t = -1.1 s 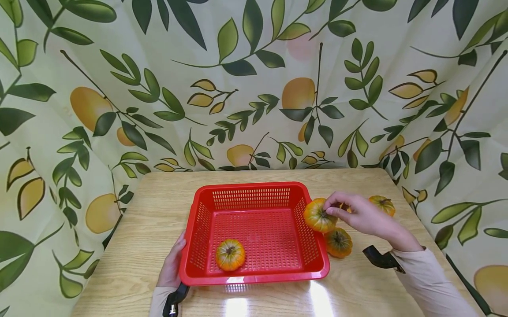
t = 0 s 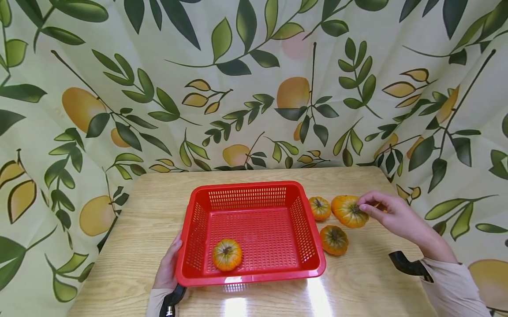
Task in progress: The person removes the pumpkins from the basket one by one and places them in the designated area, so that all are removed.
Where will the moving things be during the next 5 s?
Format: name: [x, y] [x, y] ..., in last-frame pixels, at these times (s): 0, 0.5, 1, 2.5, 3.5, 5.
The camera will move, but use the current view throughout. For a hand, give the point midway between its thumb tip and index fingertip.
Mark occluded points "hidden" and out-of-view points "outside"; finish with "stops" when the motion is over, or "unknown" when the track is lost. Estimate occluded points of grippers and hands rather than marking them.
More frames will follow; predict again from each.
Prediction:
small orange pumpkin: [352, 212] [360, 217] [365, 222] [363, 236] stops
right hand: [363, 208] [374, 212] [379, 218] [376, 232] [376, 232] [344, 189]

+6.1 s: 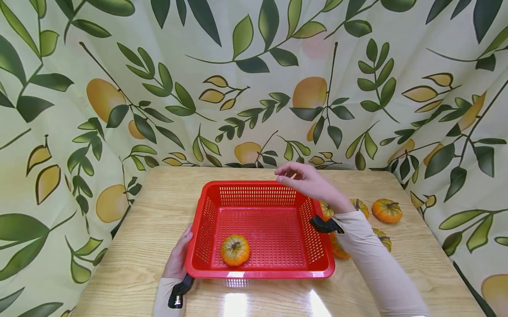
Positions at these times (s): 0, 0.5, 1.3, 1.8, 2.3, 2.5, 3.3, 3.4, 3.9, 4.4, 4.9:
left hand: [196, 227] [196, 227] [196, 227] [197, 227] [196, 227] [196, 227] [195, 225] [194, 224] [198, 220] [206, 214] [209, 217]
right hand: [280, 179] [250, 192] [224, 224] [224, 245] [227, 254] [228, 257] stops

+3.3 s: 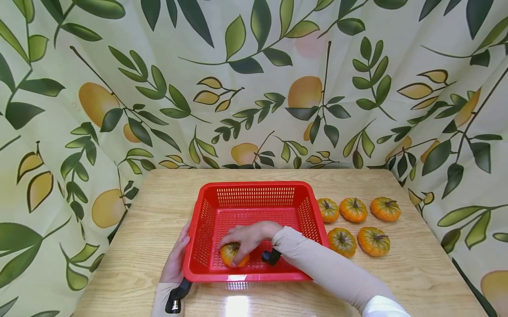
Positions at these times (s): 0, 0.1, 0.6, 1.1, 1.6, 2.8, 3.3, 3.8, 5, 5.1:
small orange pumpkin: [234, 254] [234, 251] [236, 251] [236, 251] [237, 251] [252, 242] [263, 231] [275, 223] [301, 207] [302, 207]
left hand: [192, 228] [191, 227] [195, 223] [203, 217] [206, 220] [204, 215] stops
right hand: [226, 260] [226, 259] [226, 259] [227, 262] [227, 262] [243, 248] [255, 238] [267, 229] [290, 209] [291, 210]

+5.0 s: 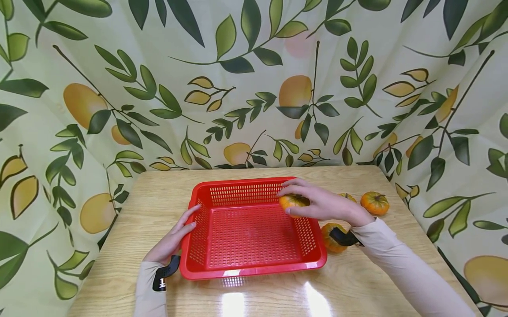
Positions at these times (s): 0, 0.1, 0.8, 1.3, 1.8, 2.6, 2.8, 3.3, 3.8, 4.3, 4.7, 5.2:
small orange pumpkin: [294, 203] [296, 203] [330, 194] [356, 188] [372, 187] [393, 195] [395, 198] [399, 203] [402, 208] [402, 215] [402, 220] [400, 225]
right hand: [284, 206] [286, 207] [320, 197] [346, 189] [364, 186] [384, 189] [387, 191] [392, 196] [394, 201] [395, 207] [395, 212] [392, 218]

